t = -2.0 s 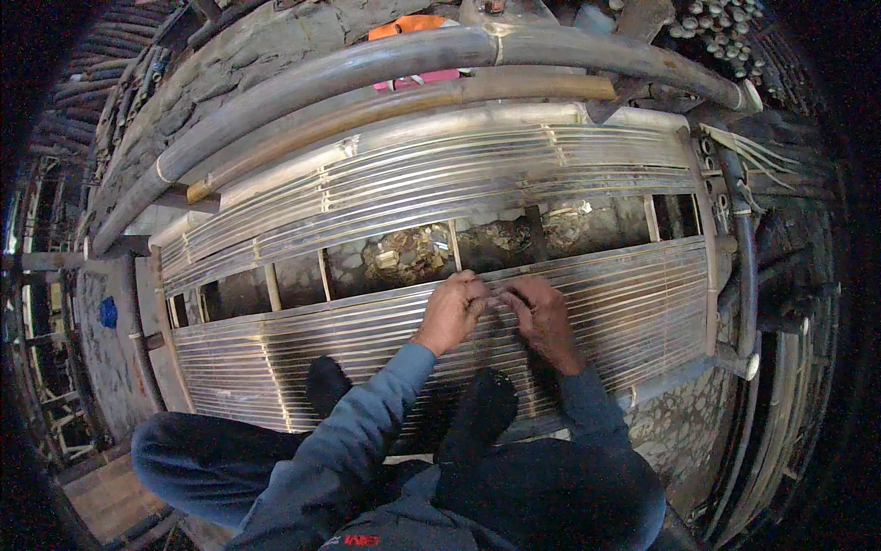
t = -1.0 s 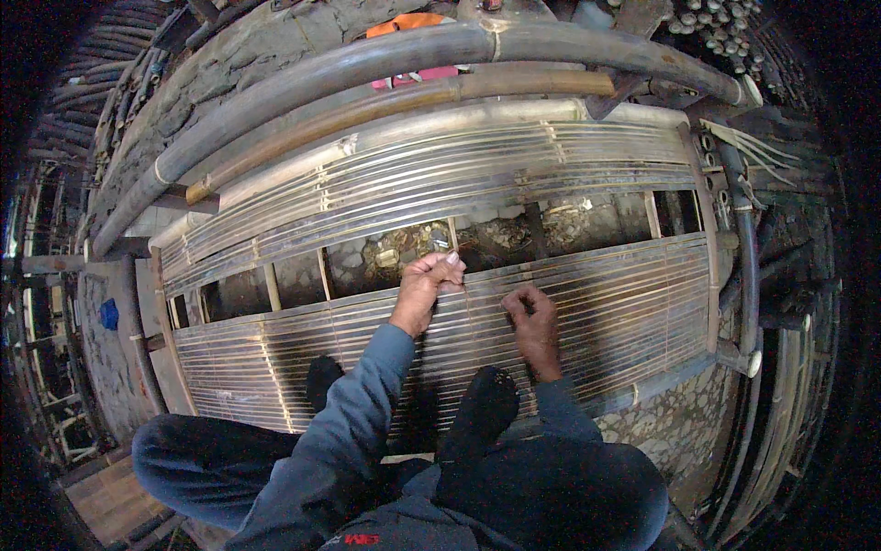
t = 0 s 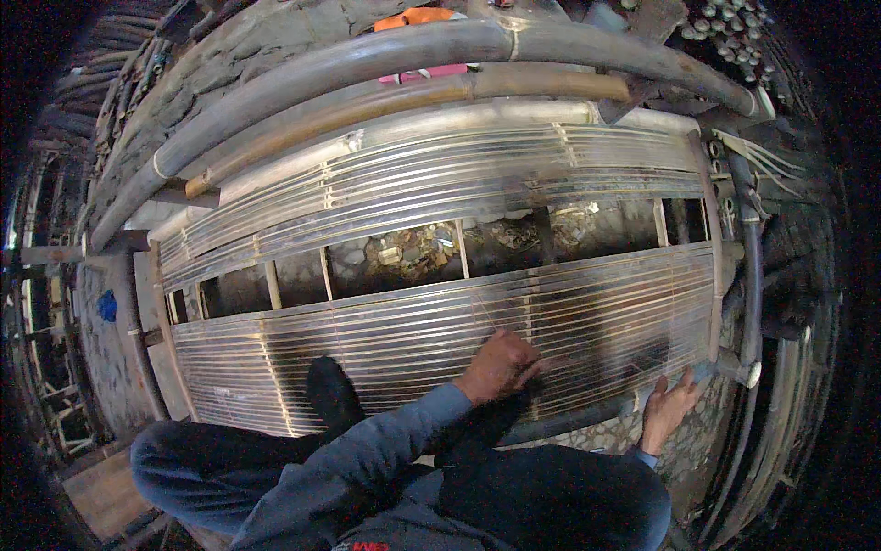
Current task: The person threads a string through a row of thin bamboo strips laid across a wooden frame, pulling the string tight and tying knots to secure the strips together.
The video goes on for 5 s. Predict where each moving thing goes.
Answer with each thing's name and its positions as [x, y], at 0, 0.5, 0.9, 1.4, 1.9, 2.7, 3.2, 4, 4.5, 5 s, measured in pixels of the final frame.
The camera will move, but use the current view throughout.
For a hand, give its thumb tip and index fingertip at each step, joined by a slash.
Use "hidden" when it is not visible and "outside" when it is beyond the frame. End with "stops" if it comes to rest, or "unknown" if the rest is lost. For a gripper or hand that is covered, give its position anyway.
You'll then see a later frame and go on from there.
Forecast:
thin brown string: [585, 379] [544, 330] [531, 340] [524, 285] [469, 257] [437, 233] [412, 248] [409, 253] [409, 262] [423, 264]
left hand: [540, 368]/[531, 365] [563, 375]/[570, 348] [525, 338]/[510, 332] [463, 268]/[456, 259] [460, 269]/[463, 253] [404, 229]/[412, 231] [339, 233]/[348, 233] [312, 236]/[320, 233] [310, 238]/[320, 236] [346, 242]/[355, 241]
right hand: [670, 366]/[678, 358] [524, 322]/[514, 316] [550, 339]/[538, 340] [632, 297]/[622, 302] [487, 259]/[472, 235] [463, 260]/[459, 216] [492, 262]/[486, 235] [487, 240]/[489, 228] [480, 265]/[495, 274] [466, 270]/[481, 275]

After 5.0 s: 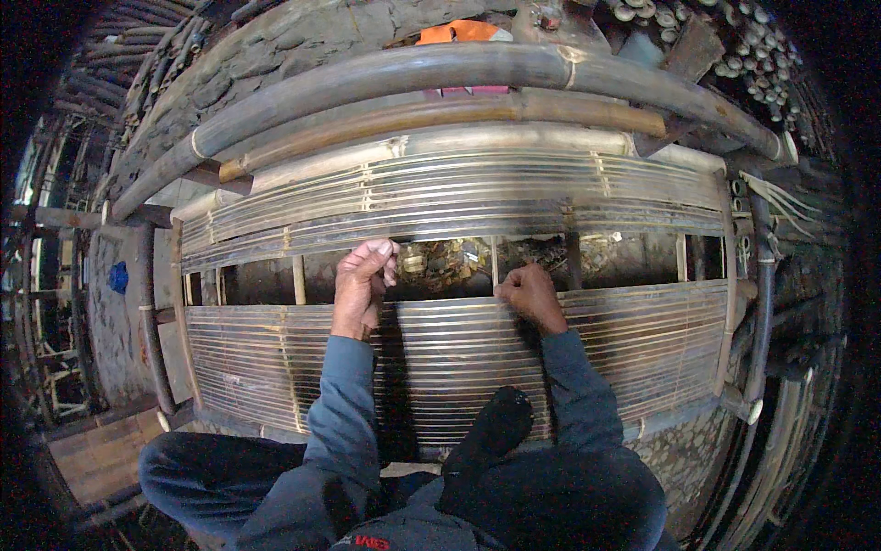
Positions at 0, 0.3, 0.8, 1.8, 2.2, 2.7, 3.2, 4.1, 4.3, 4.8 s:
thin brown string: [452, 275] [462, 280] [440, 286] [446, 287] [565, 350] [495, 322] hidden hidden hidden hidden
left hand: [386, 246]/[394, 246] [398, 257]/[406, 258] [346, 271]/[356, 276] [367, 255]/[381, 250] [545, 334]/[542, 316] [529, 380]/[522, 373] [537, 361]/[549, 338] [492, 286]/[480, 284] stops
right hand: [496, 287]/[510, 293] [512, 274]/[501, 271] [489, 279]/[484, 263] [511, 326]/[513, 322] [639, 381]/[633, 380] [630, 379]/[623, 381] [704, 300]/[709, 296] [695, 297]/[698, 292] [703, 292]/[702, 296] [744, 325]/[738, 328]

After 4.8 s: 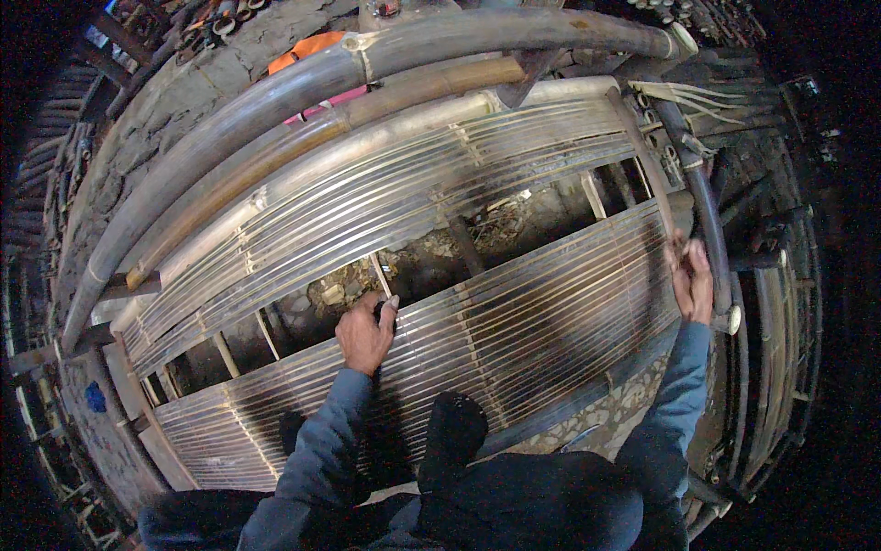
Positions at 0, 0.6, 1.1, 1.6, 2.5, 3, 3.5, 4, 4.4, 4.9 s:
thin brown string: [647, 236] [647, 252] [632, 268] [604, 224] [602, 223] [622, 237] [601, 255] [621, 267] [658, 290] [668, 272]
left hand: [394, 300]/[382, 302] [407, 289]/[392, 274] [519, 300]/[517, 295] [581, 290]/[576, 289] [577, 248]/[576, 236] [610, 270]/[597, 257] [594, 287]/[593, 274] [580, 278]/[580, 272] [648, 277]/[642, 255] [634, 245]/[622, 237]
right hand: [689, 243]/[683, 249] [676, 248]/[669, 258] [639, 273]/[644, 272] [601, 216]/[605, 215] [606, 203]/[605, 205] [641, 224]/[638, 223] [601, 244]/[610, 242] [656, 270]/[647, 263] [682, 318]/[675, 312] [710, 281]/[703, 284]

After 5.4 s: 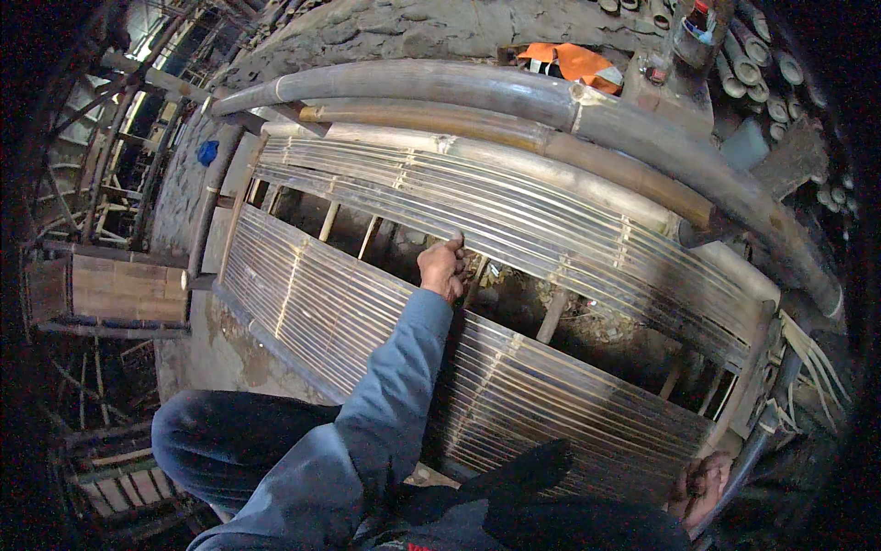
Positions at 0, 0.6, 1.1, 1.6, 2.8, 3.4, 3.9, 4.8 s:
thin brown string: hidden hidden [681, 452] [670, 393] [661, 375] [660, 371] [678, 417] [633, 451]
long thin bamboo strip: [465, 245] [468, 298] [498, 315] [548, 337] [560, 344] stops
left hand: [456, 237]/[458, 249] [430, 273]/[426, 286] [649, 383]/[643, 373] [645, 383]/[649, 373] [663, 365]/[662, 367] [662, 336]/[660, 342] [651, 377]/[648, 362] [607, 512]/[609, 506]
right hand: [715, 468]/[708, 471] [725, 481]/[721, 480] [713, 523]/[707, 522] [684, 408]/[692, 391] [667, 379]/[669, 360] [676, 388]/[678, 367] [700, 467]/[700, 464] [676, 511]/[686, 509]

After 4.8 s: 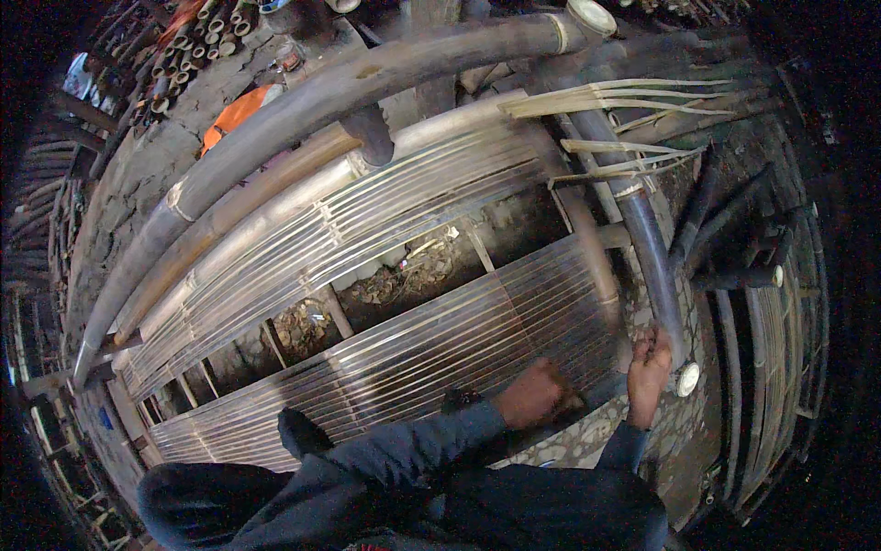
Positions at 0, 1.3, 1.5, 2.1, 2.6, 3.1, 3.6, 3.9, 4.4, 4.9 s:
thin brown string: [530, 337] [533, 291] [528, 288] [497, 257] [481, 254] [475, 254] [541, 303] hidden hidden hidden
long thin bamboo strip: [351, 340] [342, 332] [343, 329] [349, 329] [349, 329] [349, 329] [349, 329] [349, 329] [349, 329] [270, 355]
left hand: [565, 400]/[563, 393] [462, 264]/[448, 269] [457, 267]/[444, 273] [466, 255]/[462, 244] [463, 252]/[468, 246] [473, 241]/[479, 243] [419, 259]/[426, 252] [346, 280]/[348, 269] [188, 389]/[186, 379] [245, 367]/[244, 364]
right hand: [633, 334]/[643, 320] [588, 268]/[577, 267] [563, 275]/[554, 258] [510, 228]/[512, 219] [488, 235]/[488, 229] [472, 253]/[472, 218] [655, 346]/[657, 338] [520, 298]/[521, 290] [350, 380]/[355, 374] [353, 373]/[365, 365]

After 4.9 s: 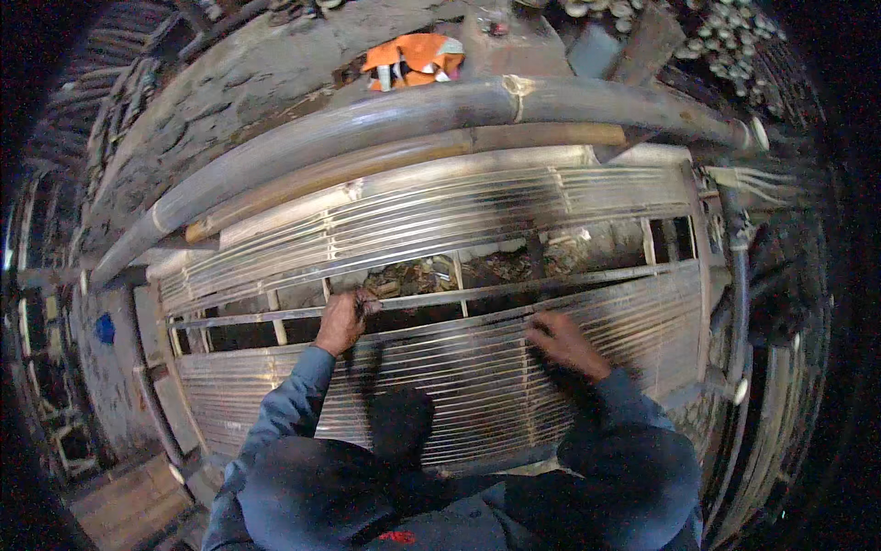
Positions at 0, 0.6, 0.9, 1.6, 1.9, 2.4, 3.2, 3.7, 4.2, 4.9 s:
thin brown string: hidden [471, 336] [465, 326] [513, 349] [497, 317] [504, 356] [503, 373] [475, 315] [465, 304] [471, 310]
left hand: [379, 308]/[375, 305] [451, 324]/[448, 316] [449, 320]/[449, 310] [448, 316]/[451, 297] [454, 309]/[453, 298] [458, 338]/[468, 318] [484, 417]/[506, 404] [450, 307]/[448, 299] [452, 304]/[444, 300] [453, 307]/[454, 307]
right hand: [528, 335]/[533, 330] [490, 347]/[501, 345] [482, 349]/[489, 341] [577, 380]/[575, 379] [556, 337]/[545, 321] [559, 364]/[552, 329] [507, 359]/[505, 357] [516, 324]/[507, 306] [480, 296]/[485, 300] [490, 292]/[486, 278]

